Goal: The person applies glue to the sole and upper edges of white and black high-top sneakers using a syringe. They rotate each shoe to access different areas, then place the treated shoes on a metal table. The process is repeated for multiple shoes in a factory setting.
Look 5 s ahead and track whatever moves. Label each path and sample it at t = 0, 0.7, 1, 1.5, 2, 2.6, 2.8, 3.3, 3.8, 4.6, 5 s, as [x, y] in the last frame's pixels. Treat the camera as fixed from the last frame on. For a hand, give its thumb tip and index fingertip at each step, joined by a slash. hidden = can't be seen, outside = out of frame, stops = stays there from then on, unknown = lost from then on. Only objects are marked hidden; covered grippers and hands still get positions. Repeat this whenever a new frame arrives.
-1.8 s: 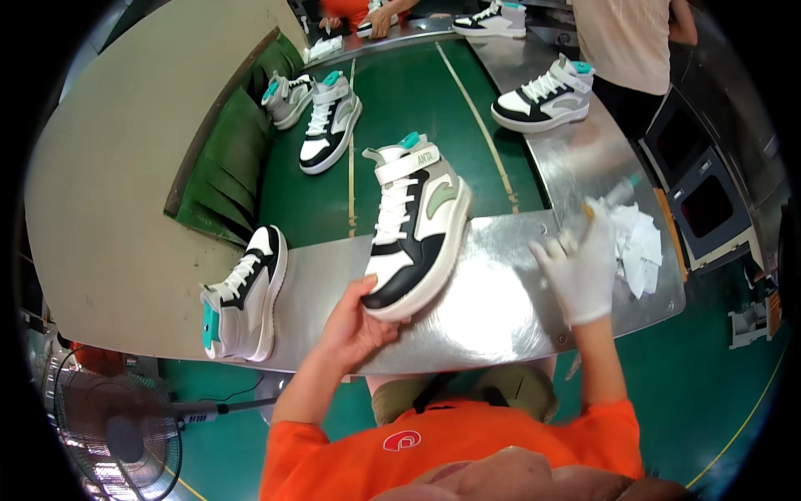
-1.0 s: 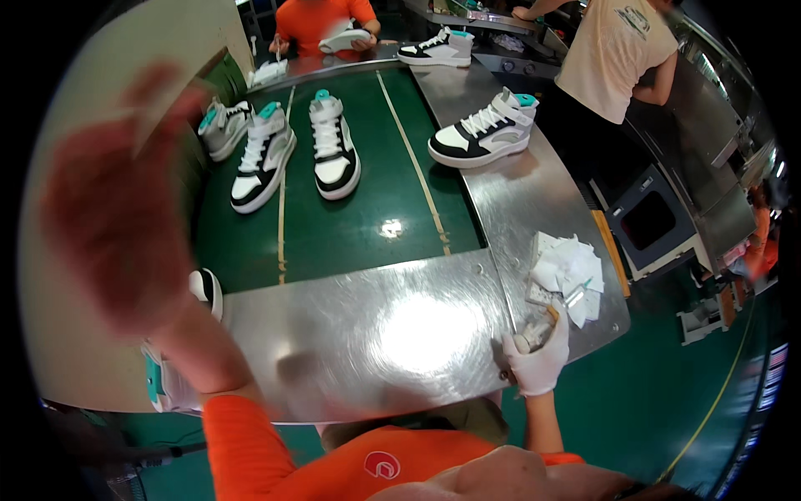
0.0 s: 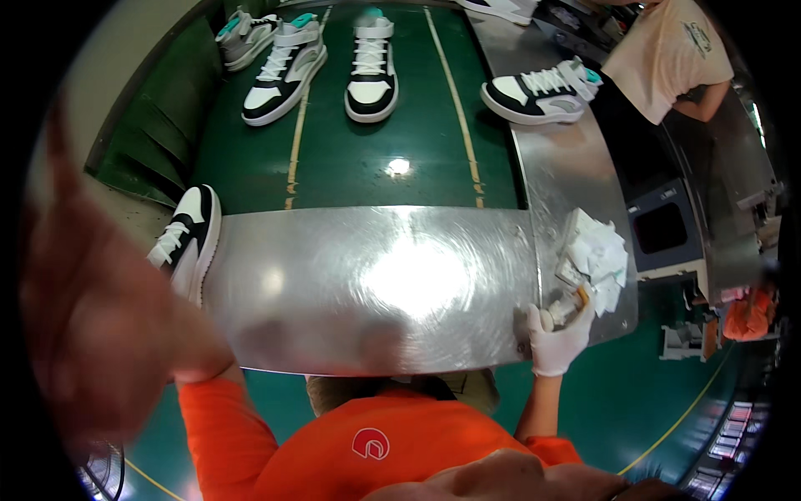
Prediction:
white and black high-top sneaker: [370, 69] [375, 66] [373, 68] [373, 68] [372, 68] [372, 60] [383, 55] [362, 81] stops
white and black high-top sneaker: [542, 95] [542, 95] [542, 95] [542, 95] [542, 95] [542, 95] [542, 95] [548, 100] [379, 221] [445, 371] [391, 350]
glue syringe with teal tip: [581, 296] [599, 302] [601, 299] [593, 299] [596, 296] [581, 294] [563, 284] [578, 282] [577, 277] [574, 293] [482, 321]
right hand: [534, 310]/[583, 284] [535, 330]/[585, 303] [536, 330]/[587, 303] [542, 323]/[588, 299] [547, 320]/[589, 297] [536, 316]/[581, 290] [522, 309]/[571, 277] [525, 303]/[569, 277] [528, 296]/[572, 269] [547, 327]/[570, 291] [606, 385]/[504, 315]

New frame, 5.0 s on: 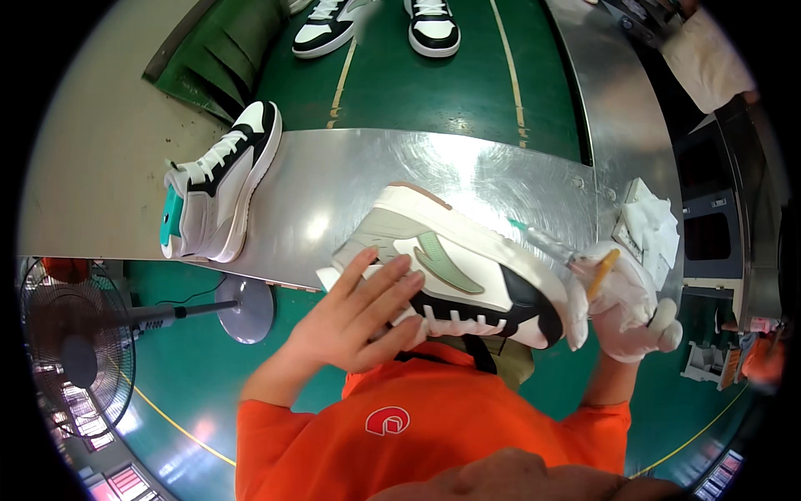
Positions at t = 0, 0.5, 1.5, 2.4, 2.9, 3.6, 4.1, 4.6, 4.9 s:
white and black high-top sneaker: [451, 269] [437, 250] [437, 252] [460, 254] [467, 256] [524, 258] [582, 250] [580, 238] [578, 243]
glue syringe with teal tip: [551, 247] [507, 238] [508, 240] [548, 247] [569, 254] [621, 280] [618, 286] [619, 279] [615, 275]
left hand: [411, 327]/[410, 315] [412, 304]/[421, 290] [421, 310]/[427, 295] [419, 307]/[429, 287] [420, 305]/[429, 283] [437, 305]/[445, 266] [455, 268]/[484, 205] [482, 242]/[483, 167] [497, 291]/[497, 216]
right hand: [672, 330]/[569, 251] [685, 310]/[546, 252] [688, 273]/[548, 252] [688, 260]/[576, 258] [722, 270]/[589, 270] [711, 333]/[630, 292] [675, 345]/[619, 302] [666, 325]/[612, 296] [654, 335]/[611, 299]

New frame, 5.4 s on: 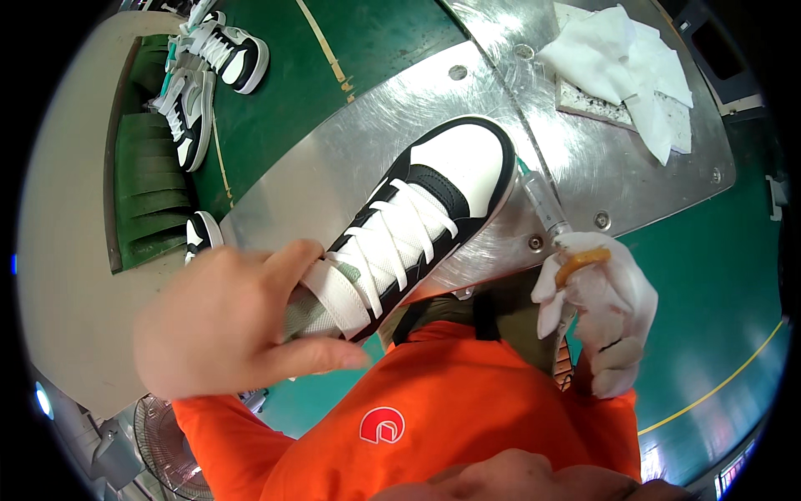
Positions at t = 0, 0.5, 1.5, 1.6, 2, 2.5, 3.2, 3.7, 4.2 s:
white and black high-top sneaker: [400, 225] [390, 241] [331, 231] [327, 229] [326, 231] [332, 231] [332, 231] [341, 225] [344, 229]
glue syringe with teal tip: [544, 204] [528, 241] [244, 212] [250, 211] [300, 197] [321, 205] [319, 210] [366, 206] [373, 224]
left hand: [348, 371]/[311, 265] [528, 159]/[467, 127] [207, 182]/[226, 156] [213, 182]/[233, 156] [209, 178]/[237, 166] [212, 179]/[238, 167] [206, 183]/[241, 163] stops
right hand: [584, 368]/[562, 262] [503, 407]/[523, 278] [305, 331]/[294, 201] [298, 316]/[292, 211] [355, 263]/[335, 210] [381, 243]/[354, 226] [370, 287]/[360, 214] [557, 287]/[420, 186] [546, 400]/[436, 192]

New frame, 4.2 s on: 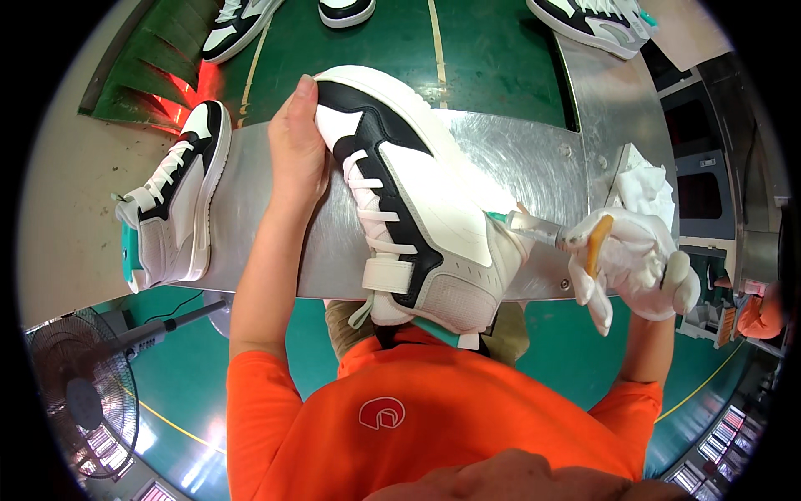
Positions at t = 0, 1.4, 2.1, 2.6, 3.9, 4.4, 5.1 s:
white and black high-top sneaker: [419, 213] [354, 194] [350, 218] [375, 234] [377, 224] [387, 225] [374, 225]
glue syringe with teal tip: [538, 229] [554, 232] [539, 227] [523, 268] [482, 192] [551, 201] [467, 125]
left hand: [296, 76]/[336, 83] [299, 100]/[301, 107] [299, 313]/[311, 304] [364, 360]/[359, 337] [293, 73]/[343, 84] stops
right hand: [683, 313]/[576, 229] [582, 268]/[562, 255] [568, 317]/[531, 243] [523, 379]/[515, 294] [487, 301]/[440, 233] [511, 316]/[504, 253] [427, 277]/[475, 137]

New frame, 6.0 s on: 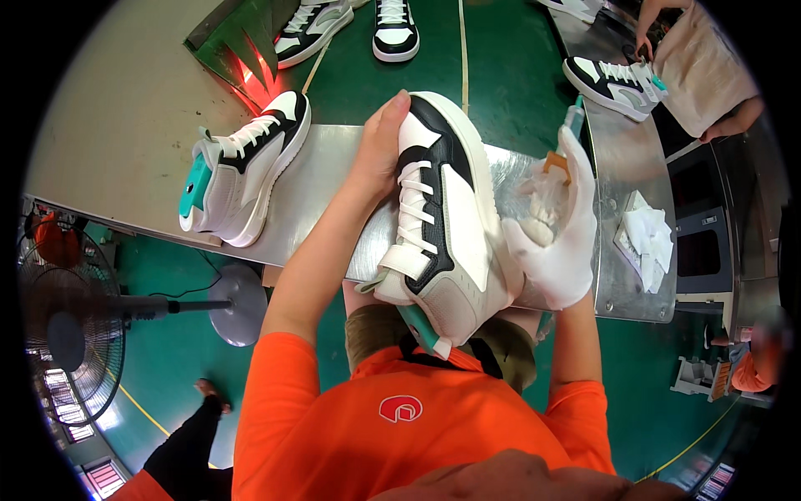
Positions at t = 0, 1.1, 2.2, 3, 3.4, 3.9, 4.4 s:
white and black high-top sneaker: [444, 225] [433, 234] [441, 231] [497, 128] [435, 36] [438, 49] [438, 49]
white and black high-top sneaker: [615, 86] [615, 86] [615, 86] [615, 86] [615, 86] [621, 92] [627, 150]
glue syringe with teal tip: [569, 129] [571, 181] [558, 162] [623, 230] [639, 252] stops
left hand: [394, 90]/[427, 108] [388, 92]/[421, 112] [401, 93]/[433, 113] [485, 38]/[481, 35] [404, 64]/[395, 78] [599, 87]/[585, 55] [599, 154]/[593, 119]
right hand: [516, 217]/[561, 133] [540, 276]/[531, 216] [541, 275]/[521, 233] [596, 257]/[632, 244] [591, 269]/[629, 251] [590, 266]/[629, 253] [591, 254]/[623, 247]

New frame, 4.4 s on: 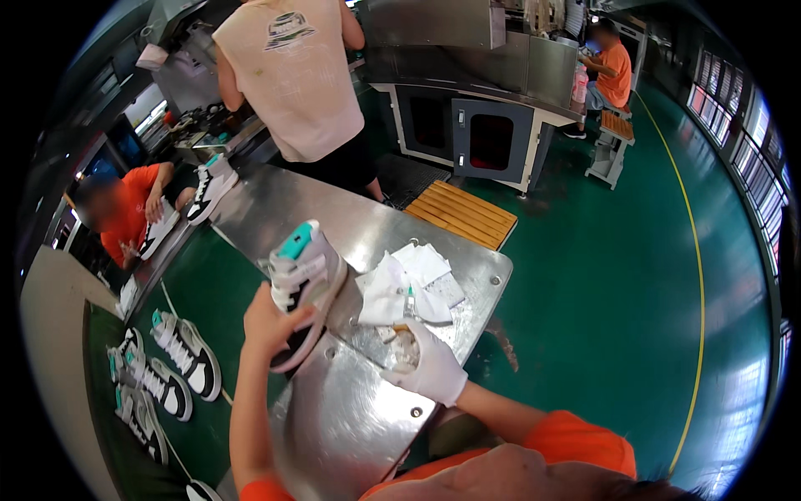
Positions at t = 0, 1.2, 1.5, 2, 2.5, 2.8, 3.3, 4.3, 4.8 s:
white and black high-top sneaker: [303, 291] [312, 472] [317, 500] outside outside outside [326, 500] [335, 486] [331, 470]
glue syringe with teal tip: [408, 313] [403, 315] [328, 449] [304, 490] [306, 491] [313, 484] [323, 473] [372, 423] [391, 404]
left hand: [307, 311]/[278, 296] [302, 488]/[259, 454] outside outside outside outside outside outside outside
right hand: [384, 375]/[397, 326] [422, 372]/[412, 333] [374, 441]/[350, 433] [320, 483]/[317, 473] [322, 496]/[319, 475] [333, 475]/[321, 470] [341, 453]/[330, 454] [447, 389]/[394, 408] [487, 362]/[411, 395]

